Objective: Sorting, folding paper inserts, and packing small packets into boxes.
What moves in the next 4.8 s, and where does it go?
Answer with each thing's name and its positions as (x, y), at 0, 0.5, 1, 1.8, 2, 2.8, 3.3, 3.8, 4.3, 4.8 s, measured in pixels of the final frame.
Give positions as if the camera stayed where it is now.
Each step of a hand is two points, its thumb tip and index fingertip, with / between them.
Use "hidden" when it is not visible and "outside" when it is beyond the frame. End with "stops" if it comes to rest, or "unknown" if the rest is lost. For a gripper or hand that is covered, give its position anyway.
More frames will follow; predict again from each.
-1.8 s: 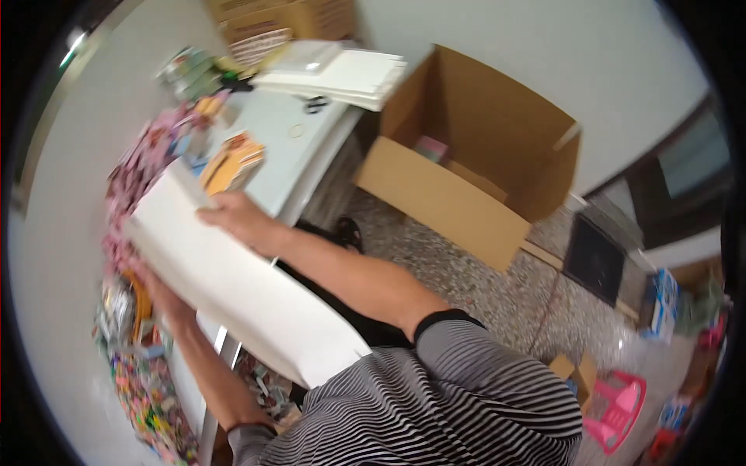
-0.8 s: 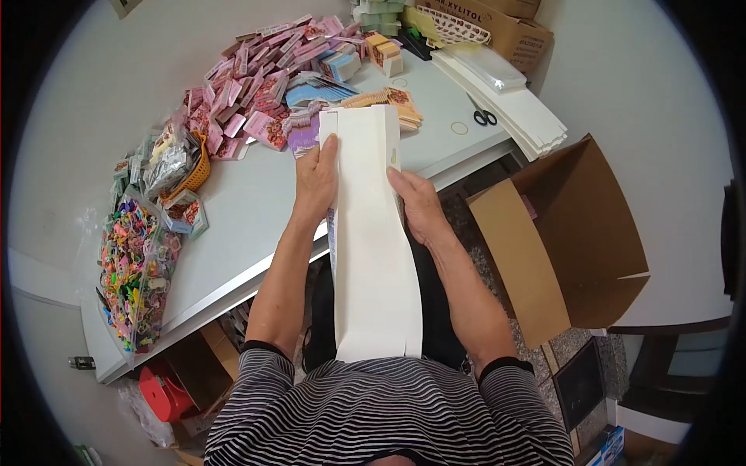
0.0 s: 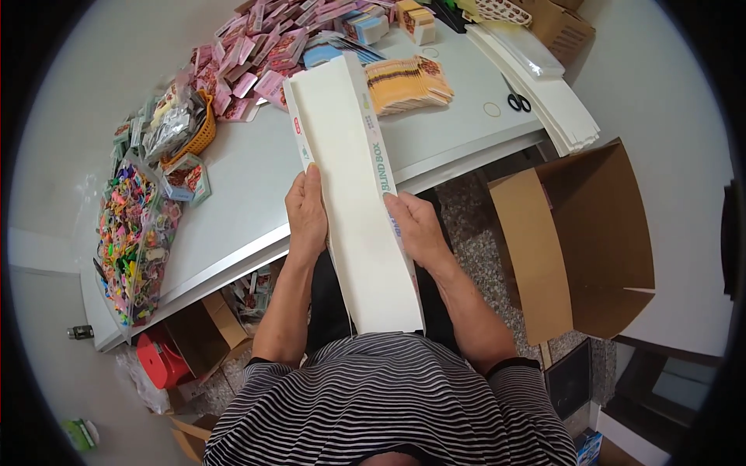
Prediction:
white folding cardboard tray: (358, 200) (323, 215) (360, 201) (358, 214) (358, 215) (359, 221) (361, 224) (363, 225) stops
left hand: (311, 168)/(331, 181) (302, 227)/(315, 228) (331, 230)/(310, 205) (294, 134)/(305, 126) (299, 136)/(310, 134) (312, 138)/(309, 132) (301, 135)/(311, 130) (313, 147)/(319, 139) (315, 146)/(312, 144) (312, 146)/(314, 145)
right hand: (389, 200)/(378, 212) (375, 250)/(367, 262) (367, 126)/(377, 88) (346, 115)/(335, 116) (347, 121)/(337, 123) (341, 131)/(340, 119) (344, 123)/(335, 125) (344, 136)/(343, 128) stops

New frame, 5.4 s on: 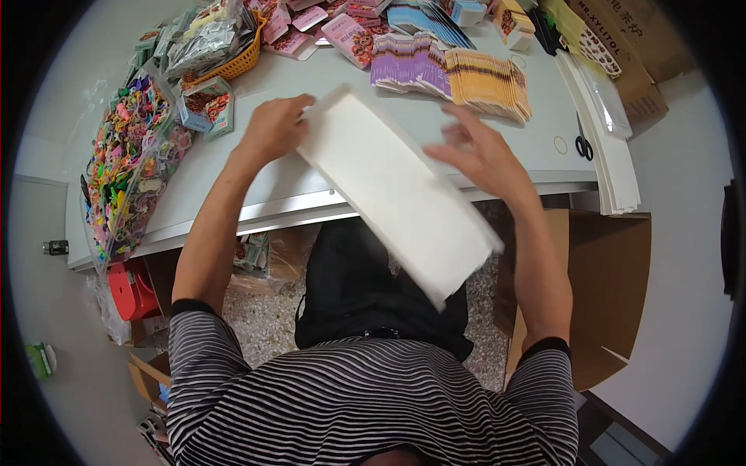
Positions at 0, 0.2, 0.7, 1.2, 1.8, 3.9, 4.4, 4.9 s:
white folding cardboard tray: (396, 192) (381, 163) (439, 187) (426, 212) (428, 221) (418, 239) stops
left hand: (302, 122)/(312, 102) (263, 162)/(264, 122) (331, 259)/(292, 202) (402, 157)/(377, 87) (414, 123)/(417, 124) (396, 141)/(392, 137) (396, 136)/(397, 134) (393, 135)/(395, 134)
right hand: (432, 153)/(444, 115) (501, 193)/(523, 162) (521, 186)/(547, 169) (478, 182)/(495, 131) (467, 147)/(467, 139) (442, 145)/(441, 137) (440, 139)/(441, 133) (436, 139)/(435, 135)

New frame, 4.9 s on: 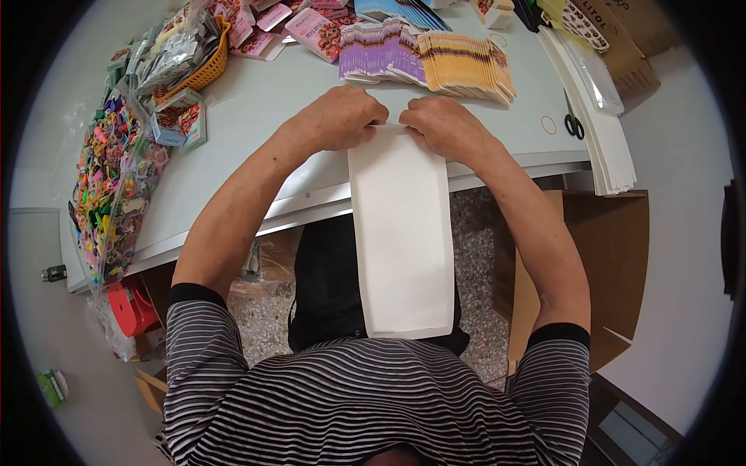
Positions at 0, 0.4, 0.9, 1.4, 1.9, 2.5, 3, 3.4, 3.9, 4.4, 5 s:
white folding cardboard tray: (402, 231) (396, 231) (393, 202) (335, 188) (430, 114) (542, 103) (548, 93) stops
small orange printed box: (501, 68) (501, 68) (501, 68) (501, 68) (501, 68) (501, 68) (501, 68) (501, 68) (501, 66) (501, 74) (422, 115)
left hand: (367, 129)/(370, 127) (368, 126)/(372, 122) (334, 121)/(339, 111) (257, 118)/(259, 112) (270, 123)/(272, 113) (321, 131)/(319, 134) (318, 141)/(317, 147) (319, 139)/(317, 144) (331, 138)/(327, 143) (331, 137)/(328, 143) (361, 147)/(381, 116)
right hand: (414, 128)/(412, 124) (413, 129)/(412, 125) (420, 136)/(432, 95) (396, 204)/(392, 188) (501, 159)/(502, 143) (575, 125)/(577, 120) (538, 103)/(542, 91) (503, 70)/(514, 64) (497, 66)/(505, 61) (515, 69)/(520, 77) (449, 128)/(430, 126)

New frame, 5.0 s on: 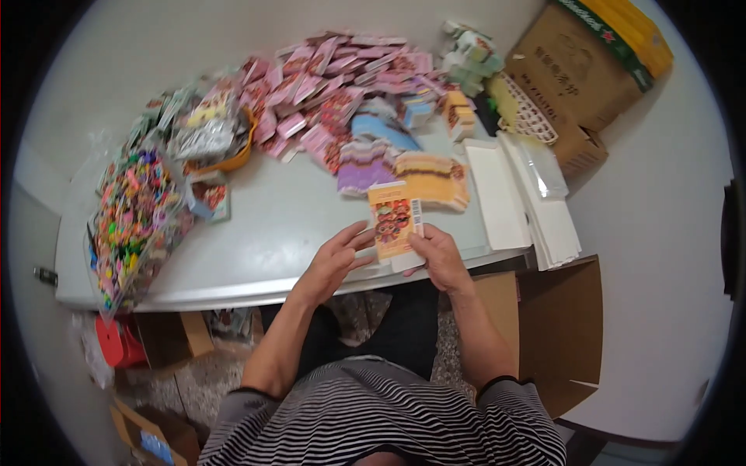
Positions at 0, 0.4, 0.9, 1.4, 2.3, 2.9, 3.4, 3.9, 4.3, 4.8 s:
small orange printed box: (395, 224) (340, 265) (332, 261) (337, 266) (332, 272) (330, 271) (321, 285) (326, 283) (331, 288) (336, 313)
left hand: (355, 249)/(367, 224) (346, 281)/(360, 244) (355, 286)/(342, 242) (352, 275)/(341, 260) (336, 269)/(331, 258) (342, 272)/(328, 257) (289, 257)/(329, 246) (335, 287)/(335, 262) (321, 284)/(320, 271) (328, 315)/(319, 291)
right hand: (413, 234)/(401, 232) (356, 276)/(346, 278) (327, 309)/(327, 264) (338, 298)/(336, 281) (348, 276)/(336, 273) (336, 291)/(337, 273) (334, 292)/(322, 280) (330, 297)/(325, 287) (335, 287)/(330, 279) (344, 311)/(340, 282)

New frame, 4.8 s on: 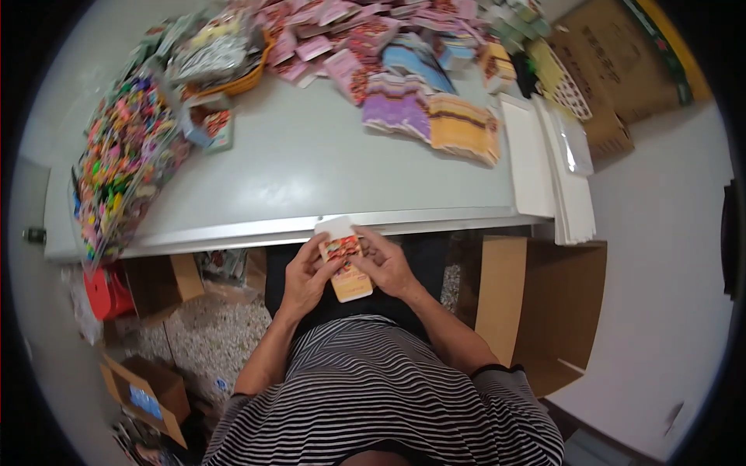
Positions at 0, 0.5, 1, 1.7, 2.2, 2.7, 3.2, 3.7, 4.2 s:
small orange printed box: (345, 261) (350, 299) (347, 308) (347, 309) (347, 311) (346, 313) (342, 285) (350, 215) (338, 198)
left hand: (337, 262)/(328, 235) (340, 280)/(344, 281) (335, 291)/(338, 287) (332, 289)/(335, 281) (331, 290)/(337, 287) (334, 302)/(339, 295) (327, 274)/(330, 253) (373, 233)/(334, 197) (305, 204)/(317, 202)
right hand: (355, 260)/(353, 226) (359, 281)/(356, 279) (356, 294)/(353, 291) (354, 286)/(345, 284) (351, 290)/(344, 287) (351, 301)/(342, 291) (351, 263)/(344, 256) (361, 202)/(360, 195) (361, 213)/(364, 193)

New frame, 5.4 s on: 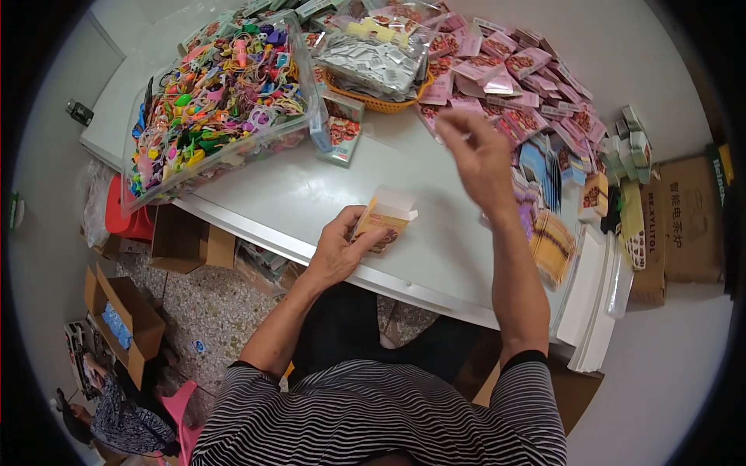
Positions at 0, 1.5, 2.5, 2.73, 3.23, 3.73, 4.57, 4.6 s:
small orange printed box: (384, 223) (318, 199) (344, 195) (346, 194) (345, 192) (339, 202) stops
clear plastic bag of silver and yellow packets: (369, 56) (440, 171) (409, 194) stops
purple cartoon card: hidden hidden (419, 55) (418, 49) (394, 67) (345, 156) (337, 195) (337, 194)
left hand: (382, 232)/(379, 216) (312, 203)/(311, 194) (340, 200)/(336, 187) (342, 200)/(337, 186) (338, 205)/(331, 185) (336, 218)/(329, 193) (331, 221)/(323, 197) (331, 221)/(323, 197)
right hand: (442, 126)/(441, 117) (502, 190)/(493, 173) (417, 32)/(427, 31) (417, 28)/(426, 28) (434, 60)/(431, 54) (388, 141)/(385, 138) (420, 143)/(413, 128) (436, 131)/(430, 115)

